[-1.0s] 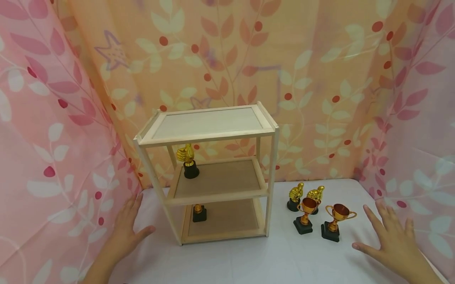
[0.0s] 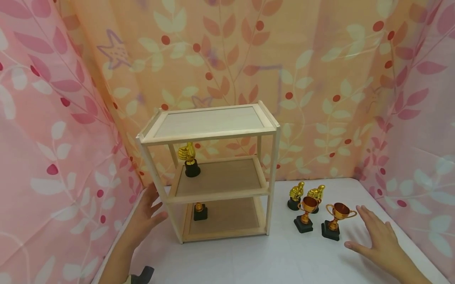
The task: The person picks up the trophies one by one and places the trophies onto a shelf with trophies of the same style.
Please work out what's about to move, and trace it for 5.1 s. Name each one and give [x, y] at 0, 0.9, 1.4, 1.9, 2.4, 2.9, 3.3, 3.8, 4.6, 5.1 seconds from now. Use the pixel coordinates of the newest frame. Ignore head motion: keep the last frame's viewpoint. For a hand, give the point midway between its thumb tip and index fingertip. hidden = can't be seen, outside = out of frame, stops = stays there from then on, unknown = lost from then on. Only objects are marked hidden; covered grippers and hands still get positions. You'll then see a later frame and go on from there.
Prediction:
bronze cup trophy with black base: [335, 220] [335, 220] [335, 220] [335, 220] [335, 221] [335, 221] [338, 215] [347, 204] [343, 191] [331, 190]
left hand: [162, 197] [169, 208] [172, 210] stops
right hand: [352, 227] [349, 225] [349, 227] [340, 229] [337, 230] [336, 231] [338, 224] [347, 213] [341, 201] [328, 201]

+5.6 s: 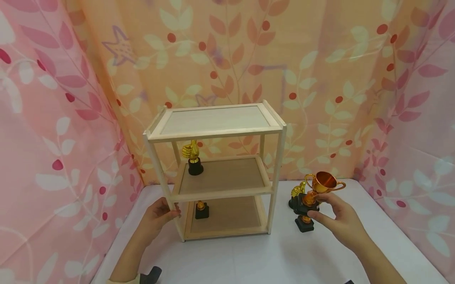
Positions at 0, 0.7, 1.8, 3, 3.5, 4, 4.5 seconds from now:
bronze cup trophy with black base: [314, 195] [286, 210] [254, 224] [235, 213] [229, 210] [225, 209] [223, 208]
right hand: [311, 207] [284, 222] [254, 233] [235, 220] [229, 215] [225, 213] [223, 210]

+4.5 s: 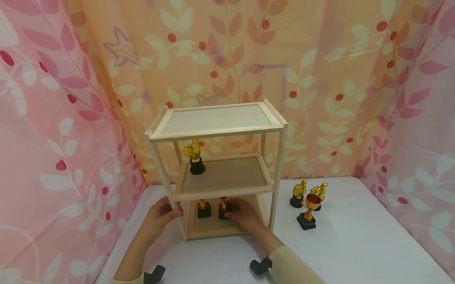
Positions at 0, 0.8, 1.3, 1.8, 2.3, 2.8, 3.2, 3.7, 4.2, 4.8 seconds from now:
right hand: [225, 209] [224, 208] [224, 206] [225, 207] [229, 207] [231, 213] [233, 223] [248, 217] [273, 208] [296, 193]

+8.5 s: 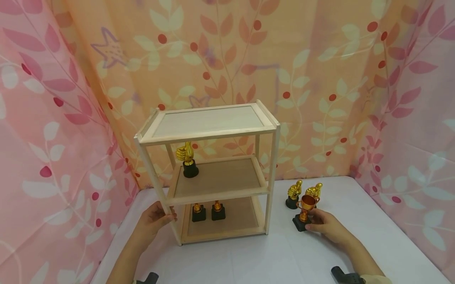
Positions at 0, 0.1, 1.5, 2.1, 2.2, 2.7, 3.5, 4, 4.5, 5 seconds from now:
bronze cup trophy with black base: [304, 213] [304, 213] [307, 199] [305, 197] [305, 197] [302, 193] [288, 202] [276, 210] [263, 222] [255, 225]
right hand: [305, 221] [305, 221] [307, 208] [305, 206] [305, 206] [301, 204] [289, 214] [276, 221] [264, 232] [256, 233]

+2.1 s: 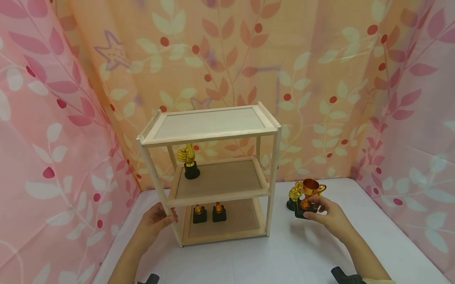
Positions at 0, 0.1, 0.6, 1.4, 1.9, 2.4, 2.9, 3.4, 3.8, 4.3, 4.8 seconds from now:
bronze cup trophy with black base: [306, 199] [306, 199] [304, 195] [289, 203] [277, 212] [264, 223] [256, 226] [245, 226] [239, 223] [238, 217] [237, 213]
right hand: [306, 208] [306, 207] [302, 205] [290, 215] [277, 223] [266, 233] [258, 235] [246, 232] [240, 229] [238, 223] [238, 218]

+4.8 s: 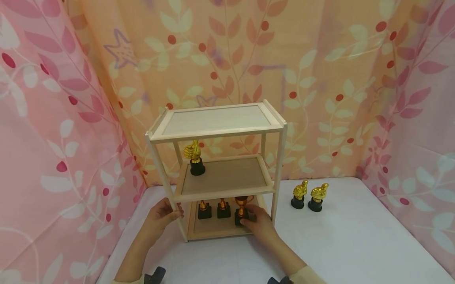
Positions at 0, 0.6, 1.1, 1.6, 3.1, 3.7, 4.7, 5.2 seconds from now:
right hand: [242, 215] [242, 210] [243, 210] [244, 208] [246, 206] [247, 207] [245, 215] [255, 212]

